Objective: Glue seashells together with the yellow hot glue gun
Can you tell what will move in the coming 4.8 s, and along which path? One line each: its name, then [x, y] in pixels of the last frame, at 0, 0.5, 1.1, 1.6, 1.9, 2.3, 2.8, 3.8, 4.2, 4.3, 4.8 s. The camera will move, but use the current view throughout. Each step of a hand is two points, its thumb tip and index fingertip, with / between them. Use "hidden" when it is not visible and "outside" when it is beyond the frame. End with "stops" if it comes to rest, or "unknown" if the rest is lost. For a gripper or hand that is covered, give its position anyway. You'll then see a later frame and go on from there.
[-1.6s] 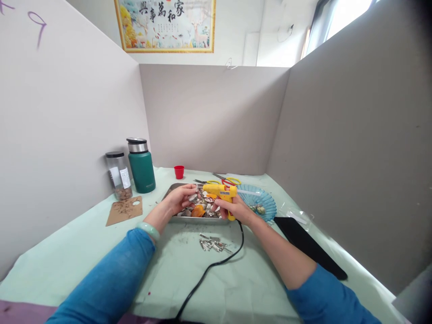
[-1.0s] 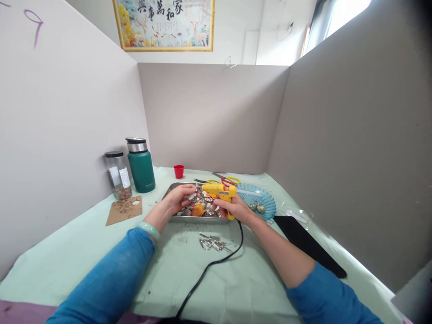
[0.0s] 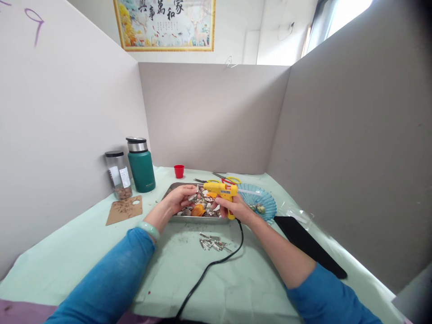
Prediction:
yellow hot glue gun: [225, 191] [224, 192] [226, 191] [227, 191] [226, 191] [226, 191] [225, 192] [228, 185] stops
small grey-white seashell piece: [198, 187] [197, 186] [197, 187] [198, 188] [199, 188] [199, 188] [197, 186] [209, 191] [213, 191] stops
left hand: [198, 191]/[197, 192] [198, 191]/[198, 192] [198, 191]/[198, 192] [199, 190]/[199, 192] [199, 190]/[199, 192] [199, 190]/[199, 192] [198, 190]/[197, 191] [210, 186]/[208, 190] [213, 187]/[210, 191] [211, 186]/[209, 189] [209, 189]/[210, 192]
right hand: [216, 200]/[214, 208] [215, 201]/[214, 206] [216, 201]/[214, 206] [217, 200]/[215, 203] [215, 201]/[214, 202] [216, 201]/[215, 202] [216, 203]/[214, 203] [214, 194]/[214, 190] [218, 191]/[218, 189] [220, 190]/[221, 189] [219, 189]/[223, 189]

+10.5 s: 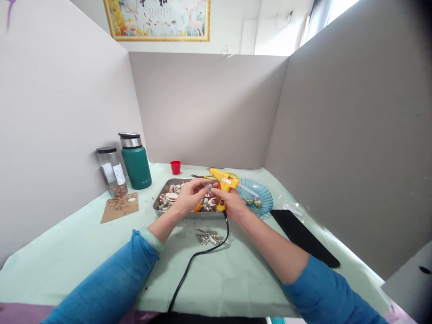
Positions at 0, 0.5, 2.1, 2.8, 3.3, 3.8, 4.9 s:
left hand: [209, 188]/[213, 183] [208, 191]/[213, 183] [212, 202]/[210, 191] [212, 196]/[211, 192] unknown
right hand: [212, 190]/[214, 187] [214, 185]/[215, 185] [212, 190]/[215, 188] [211, 191]/[212, 188] [210, 191]/[212, 185] [218, 181]/[218, 178] [211, 186]/[212, 190]

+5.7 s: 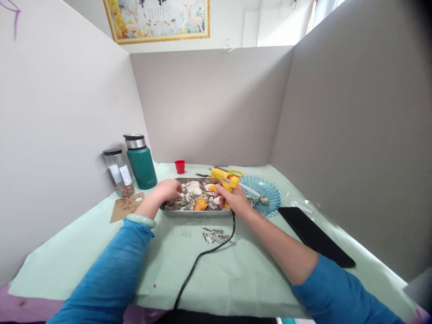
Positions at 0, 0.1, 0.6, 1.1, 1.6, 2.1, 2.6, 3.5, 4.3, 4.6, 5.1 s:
left hand: [179, 197]/[181, 195] [177, 198]/[178, 197] [182, 187]/[187, 186] [179, 196]/[180, 198] [194, 194]/[196, 192] [203, 193]/[203, 189] [193, 192]/[200, 190] [198, 197]/[201, 198] [187, 192]/[188, 194] [190, 193]/[190, 193] [198, 195]/[191, 197]

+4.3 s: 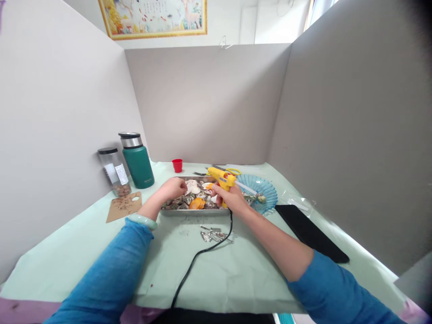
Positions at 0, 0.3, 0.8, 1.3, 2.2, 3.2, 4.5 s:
left hand: [185, 191]/[186, 193] [187, 192]/[187, 192] [195, 194]/[188, 196] [192, 195]/[192, 194] [198, 195]/[197, 193] [185, 195]/[191, 194] [199, 195]/[201, 197]

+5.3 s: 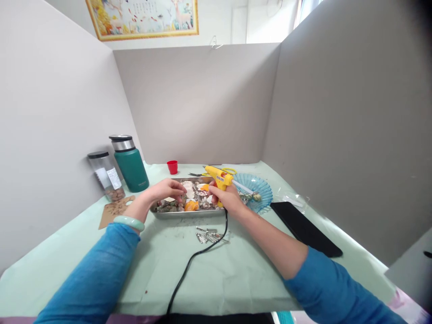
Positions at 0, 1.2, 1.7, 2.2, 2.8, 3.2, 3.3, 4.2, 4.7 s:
large orange seashell: [192, 206] [192, 206] [192, 206] [192, 206] [182, 194] [183, 192] [180, 194] [188, 199] [190, 194]
left hand: [186, 194]/[187, 194] [205, 191]/[203, 191] [190, 197]/[195, 199] [192, 205]/[195, 201] [183, 191]/[179, 190] [181, 187]/[175, 187] [179, 189]/[174, 187] [190, 204]/[188, 194] [192, 200]/[188, 196]

